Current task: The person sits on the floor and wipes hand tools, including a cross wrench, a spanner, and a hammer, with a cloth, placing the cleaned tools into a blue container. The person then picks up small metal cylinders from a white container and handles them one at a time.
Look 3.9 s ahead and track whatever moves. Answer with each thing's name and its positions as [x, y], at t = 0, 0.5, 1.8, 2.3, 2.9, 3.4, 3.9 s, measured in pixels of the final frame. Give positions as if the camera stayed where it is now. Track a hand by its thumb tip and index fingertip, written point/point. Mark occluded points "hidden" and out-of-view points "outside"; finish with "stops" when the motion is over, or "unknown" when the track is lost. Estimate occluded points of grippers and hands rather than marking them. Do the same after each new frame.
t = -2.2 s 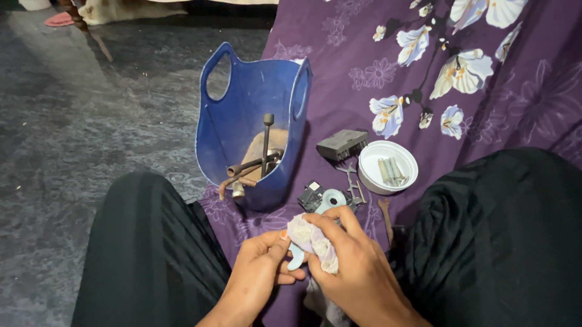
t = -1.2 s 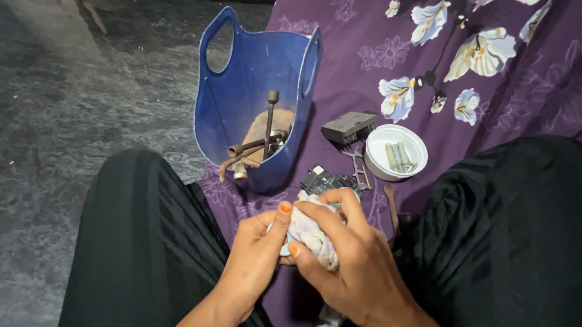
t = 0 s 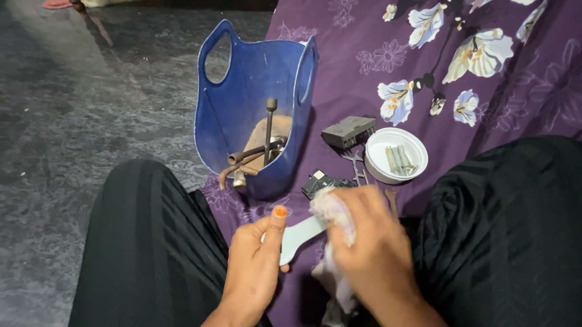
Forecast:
pale blue-grey flat spanner: [305, 230] [310, 231] [305, 225] [311, 228] [315, 225] stops
white and lilac cloth: [336, 236] [346, 247] [337, 243] [347, 242] [350, 243] [352, 248] [351, 254]
right hand: [331, 218]/[333, 192] [344, 207]/[352, 186] [331, 218]/[332, 199] [345, 210]/[353, 193] [350, 209]/[357, 190] [354, 208]/[357, 190] [349, 209]/[350, 192]

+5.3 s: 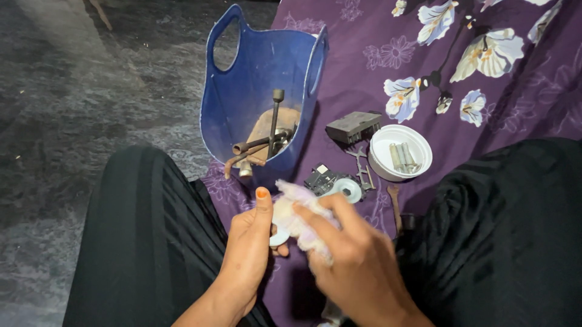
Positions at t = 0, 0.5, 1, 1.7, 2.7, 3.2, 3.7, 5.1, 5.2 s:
pale blue-grey flat spanner: [314, 209] [327, 210] [321, 206] [298, 219] [215, 80] [222, 88] [274, 114] stops
white and lilac cloth: [305, 220] [342, 239] [318, 271] [325, 218] [318, 250] [319, 250] [319, 251] [350, 271] [351, 271]
left hand: [262, 191]/[289, 229] [286, 204]/[305, 239] [303, 223]/[313, 237] [285, 203]/[308, 212] [181, 82]/[197, 83] [202, 90]/[212, 93] [194, 145]/[194, 129] [312, 256]/[320, 241] [308, 255]/[317, 246]
right hand: [313, 242]/[302, 206] [393, 178]/[356, 191] [310, 226]/[317, 220] [331, 240]/[314, 205] [317, 268]/[317, 237] [319, 272]/[317, 241] [319, 276]/[314, 241] [367, 224]/[372, 194] [361, 229]/[370, 199]

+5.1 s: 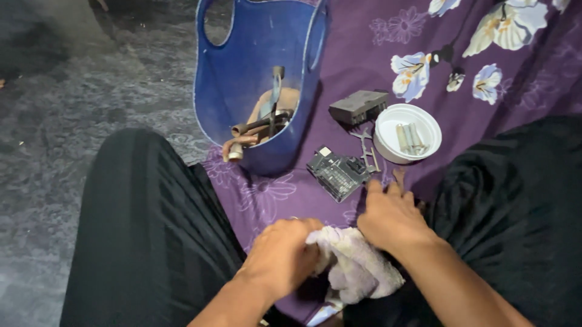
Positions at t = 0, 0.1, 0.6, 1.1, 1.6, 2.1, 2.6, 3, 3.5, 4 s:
white and lilac cloth: [355, 263] [356, 263] [359, 268] [343, 261] [321, 264] [322, 288] [340, 274] [344, 262] [342, 265] [356, 261]
rusty open-ended spanner: [400, 180] [400, 180] [384, 192] [336, 196] [298, 176] [303, 183] [333, 206] [327, 228] [332, 230] hidden
left hand: [315, 248]/[324, 233] [312, 247]/[321, 237] [318, 235]/[324, 231] [319, 208]/[327, 215] [290, 191]/[302, 209] [293, 194]/[300, 218] [313, 203]/[310, 235] [312, 199]/[309, 246] [309, 194]/[306, 244] [324, 216]/[312, 245]
right hand: [373, 214]/[378, 184] [367, 219]/[376, 188] [365, 228]/[383, 194] [336, 196]/[336, 166] [309, 230]/[318, 232] [315, 270]/[318, 247] [330, 214]/[335, 200] [331, 196]/[339, 191] [331, 204]/[329, 195] [347, 184]/[358, 186]

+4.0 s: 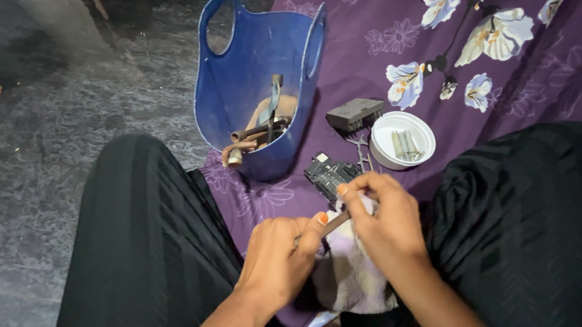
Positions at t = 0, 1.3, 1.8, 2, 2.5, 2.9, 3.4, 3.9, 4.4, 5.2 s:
white and lilac cloth: [353, 263] [345, 248] [337, 255] [328, 269] [348, 254] [345, 254] [340, 261] [342, 262] [346, 252] [336, 268]
rusty open-ended spanner: [335, 223] [320, 211] [309, 201] [320, 208] [325, 210] [324, 210] [324, 217] [329, 218] [333, 207] [327, 208]
left hand: [321, 219]/[309, 247] [294, 200]/[291, 242] [291, 196]/[289, 236] [297, 202]/[296, 241] [300, 202]/[295, 243] [302, 203]/[295, 244] [305, 206]/[299, 249] [308, 207]/[304, 250] [318, 207]/[322, 233] [316, 209]/[318, 234]
right hand: [344, 188]/[354, 190] [364, 170]/[350, 182] [355, 189]/[345, 189] [325, 229]/[318, 212] [367, 193]/[358, 183] [361, 184]/[357, 176] [351, 191]/[349, 187] [357, 193]/[356, 196] [366, 187]/[366, 188] [334, 209]/[331, 219]

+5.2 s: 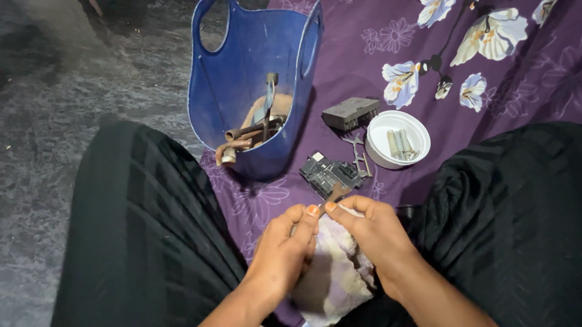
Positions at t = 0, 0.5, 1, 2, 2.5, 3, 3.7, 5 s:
white and lilac cloth: [333, 268] [342, 244] [317, 268] [324, 261] [324, 261] [332, 248] [323, 284] [308, 293]
rusty open-ended spanner: [324, 207] [321, 197] [306, 181] [299, 175] [334, 162] [324, 169] [277, 202] [287, 92]
left hand: [312, 209]/[315, 234] [322, 216]/[325, 222] [296, 198]/[313, 199] [314, 227]/[311, 186] [280, 183]/[289, 174] [258, 172]/[292, 197] [259, 198]/[259, 191] [252, 96]/[244, 87]
right hand: [331, 208]/[328, 219] [353, 192]/[359, 176] [314, 221]/[308, 225] [315, 220]/[316, 203] [334, 203]/[340, 190] [342, 200]/[345, 184] [350, 259]/[342, 243] [310, 267]/[300, 251]

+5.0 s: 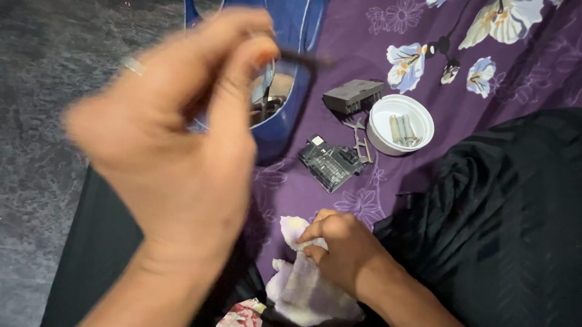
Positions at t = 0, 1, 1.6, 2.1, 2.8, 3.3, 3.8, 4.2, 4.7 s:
white and lilac cloth: [307, 277] [308, 280] [323, 278] [327, 281] [329, 281] [320, 275] stops
thin grey branched tool: [359, 140] [359, 140] [359, 140] [359, 140] [357, 146] [371, 130] [306, 179] [306, 173] [304, 163]
left hand: [254, 61]/[247, 50] [255, 138]/[258, 110] [311, 231]/[314, 223] [313, 238]/[314, 237] [312, 239]/[317, 236] [318, 210]/[310, 208] [287, 181]/[301, 184] [287, 186]/[294, 182] [279, 182]/[294, 178]
right hand: [309, 252]/[299, 236] [308, 252]/[300, 239] [345, 190]/[341, 181] [363, 180]/[362, 146] [356, 169]/[368, 165] [393, 155]/[392, 146] [343, 174]/[333, 169] [352, 157]/[346, 146] [351, 169]/[341, 168]

